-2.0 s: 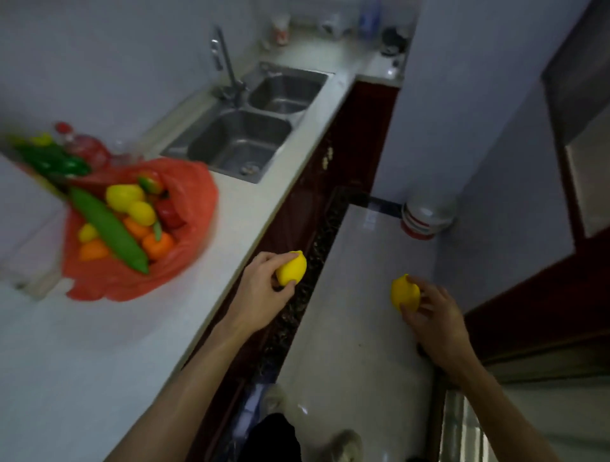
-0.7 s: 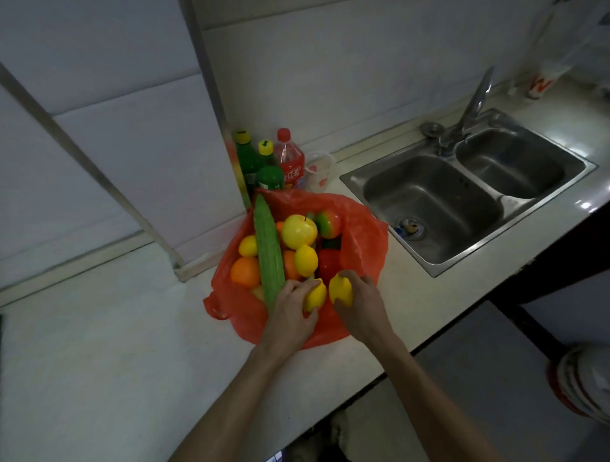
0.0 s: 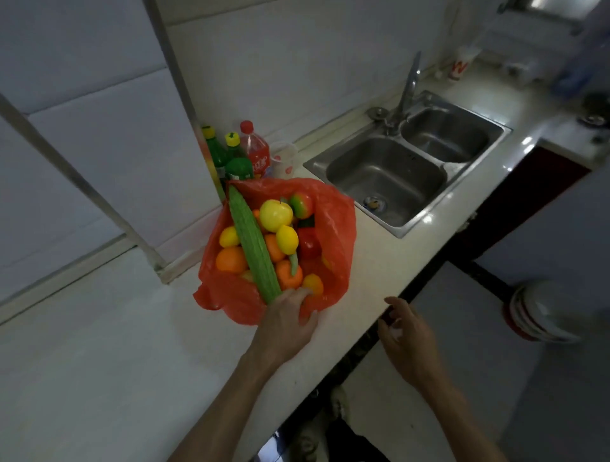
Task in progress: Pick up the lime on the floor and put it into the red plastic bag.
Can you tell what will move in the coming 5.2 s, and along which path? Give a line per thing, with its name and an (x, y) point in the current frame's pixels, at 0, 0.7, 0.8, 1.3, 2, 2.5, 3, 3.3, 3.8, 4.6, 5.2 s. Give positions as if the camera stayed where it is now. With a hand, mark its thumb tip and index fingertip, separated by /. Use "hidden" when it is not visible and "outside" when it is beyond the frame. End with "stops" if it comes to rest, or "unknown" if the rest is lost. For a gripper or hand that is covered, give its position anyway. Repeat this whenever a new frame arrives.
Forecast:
left hand: (317, 307)/(315, 289) outside/(450, 444) outside outside outside outside outside outside outside outside (448, 446)/(451, 401)
right hand: (379, 320)/(383, 297) outside outside outside outside outside outside outside outside outside outside

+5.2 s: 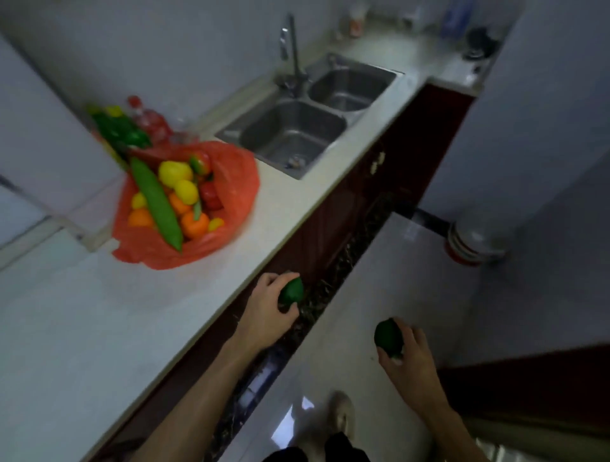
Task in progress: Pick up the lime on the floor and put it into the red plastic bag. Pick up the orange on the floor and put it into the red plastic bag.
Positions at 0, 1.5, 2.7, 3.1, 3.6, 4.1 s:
dark green lime: (291, 291) (175, 199) (177, 242) hidden hidden hidden
dark green lime: (389, 337) (198, 191) (199, 220) hidden hidden hidden
left hand: (295, 303)/(297, 272) (195, 216)/(186, 196) outside outside outside outside
right hand: (380, 353)/(393, 320) (206, 197)/(205, 178) (139, 429)/(105, 431) outside outside outside

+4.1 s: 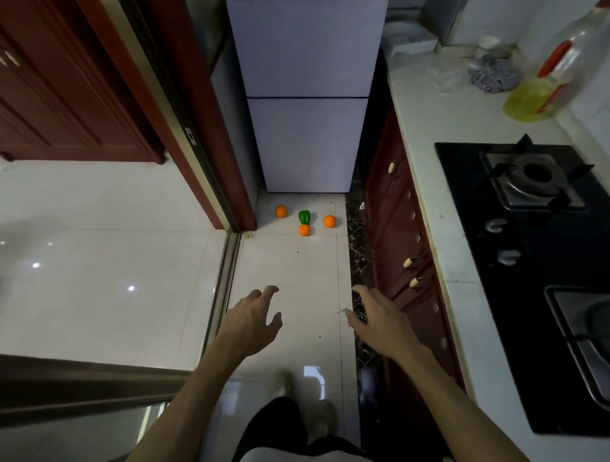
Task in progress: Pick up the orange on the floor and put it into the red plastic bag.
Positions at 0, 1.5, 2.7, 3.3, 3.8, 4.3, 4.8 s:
orange: (304, 230) (304, 230) (304, 223) (301, 184) (304, 138) (342, 106) (422, 156)
orange: (330, 221) (330, 221) (326, 218) (318, 186) (319, 148) (360, 118) (459, 185)
left hand: (282, 309)/(277, 282) (307, 188)/(303, 181) (304, 228)/(304, 221) (303, 192)/(303, 182) (307, 150)/(308, 134) (339, 123)/(348, 103) (408, 176)/(435, 160)
right hand: (346, 308)/(352, 287) (335, 187)/(339, 182) (327, 222)/(325, 213) (316, 191)/(317, 180) (314, 153)/(320, 143) (353, 127)/(366, 111) (441, 199)/(476, 173)

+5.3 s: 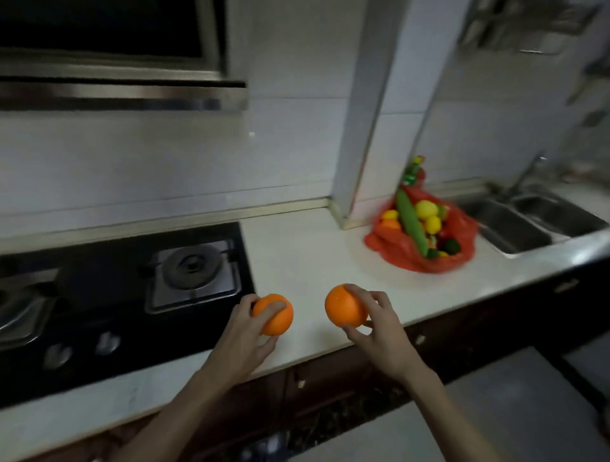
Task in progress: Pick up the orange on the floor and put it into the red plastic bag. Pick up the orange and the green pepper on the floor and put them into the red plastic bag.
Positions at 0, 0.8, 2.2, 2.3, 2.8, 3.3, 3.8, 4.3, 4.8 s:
orange: (273, 314) (418, 235) (432, 213) (433, 214) (431, 214) (432, 222) (432, 222) hidden hidden
orange: (346, 306) (469, 255) (448, 239) (447, 239) (449, 235) (449, 234) (449, 234) hidden hidden
left hand: (279, 336)/(285, 304) (419, 248)/(430, 226) (438, 219)/(442, 203) (437, 220)/(442, 203) (436, 218)/(441, 203) (421, 235)/(412, 224) (396, 323)/(378, 316) outside outside
right hand: (342, 325)/(346, 284) (462, 260)/(479, 234) (453, 239)/(451, 219) (452, 238)/(450, 219) (456, 230)/(460, 213) (457, 227)/(451, 215) (424, 284)/(408, 270) (373, 444)/(341, 425) outside

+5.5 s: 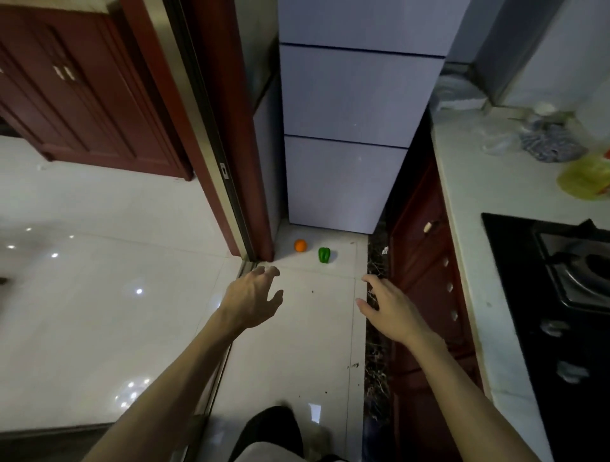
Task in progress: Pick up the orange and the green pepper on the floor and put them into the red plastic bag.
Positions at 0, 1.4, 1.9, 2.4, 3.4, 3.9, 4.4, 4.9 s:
orange: (300, 246) (300, 246) (300, 246) (300, 246) (307, 205) (342, 167) (428, 206) (526, 435)
green bell pepper: (324, 254) (324, 254) (324, 254) (324, 254) (340, 207) (376, 177) (452, 257) outside
left hand: (284, 290)/(279, 270) (302, 210)/(300, 207) (304, 235)/(302, 230) (304, 249)/(303, 239) (309, 207)/(313, 197) (338, 170)/(351, 158) (416, 210)/(448, 202) (499, 434)/outside
right hand: (357, 298)/(362, 277) (338, 212)/(343, 208) (326, 249)/(328, 243) (319, 257)/(321, 247) (336, 209)/(342, 196) (365, 180)/(379, 161) (423, 253)/(461, 237) outside

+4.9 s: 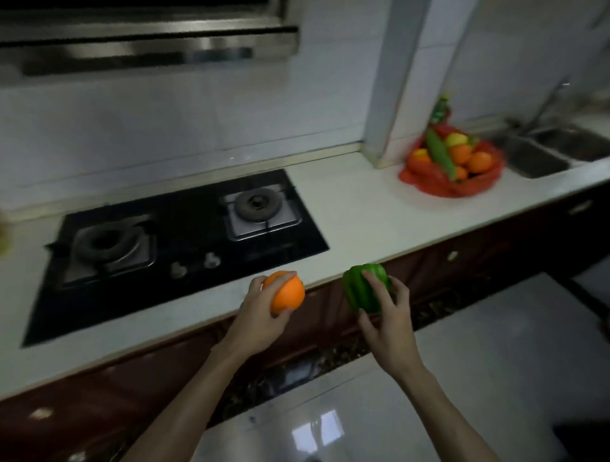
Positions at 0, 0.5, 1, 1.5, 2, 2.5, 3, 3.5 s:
orange: (284, 291) (416, 248) (439, 195) (485, 175) (507, 160) (483, 151) (482, 154) (492, 160)
green bell pepper: (366, 287) (489, 270) (491, 213) (536, 193) (555, 165) (507, 134) (486, 135) (494, 134)
left hand: (292, 306)/(294, 270) (414, 264)/(428, 233) (438, 210)/(448, 185) (482, 189)/(493, 167) (504, 172)/(508, 152) (484, 161)/(483, 143) (485, 164)/(480, 147) (494, 169)/(485, 151)
right hand: (363, 311)/(367, 271) (477, 288)/(497, 255) (482, 226)/(500, 199) (528, 206)/(543, 182) (548, 177)/(560, 154) (506, 146)/(510, 124) (486, 144)/(484, 125) (501, 141)/(496, 126)

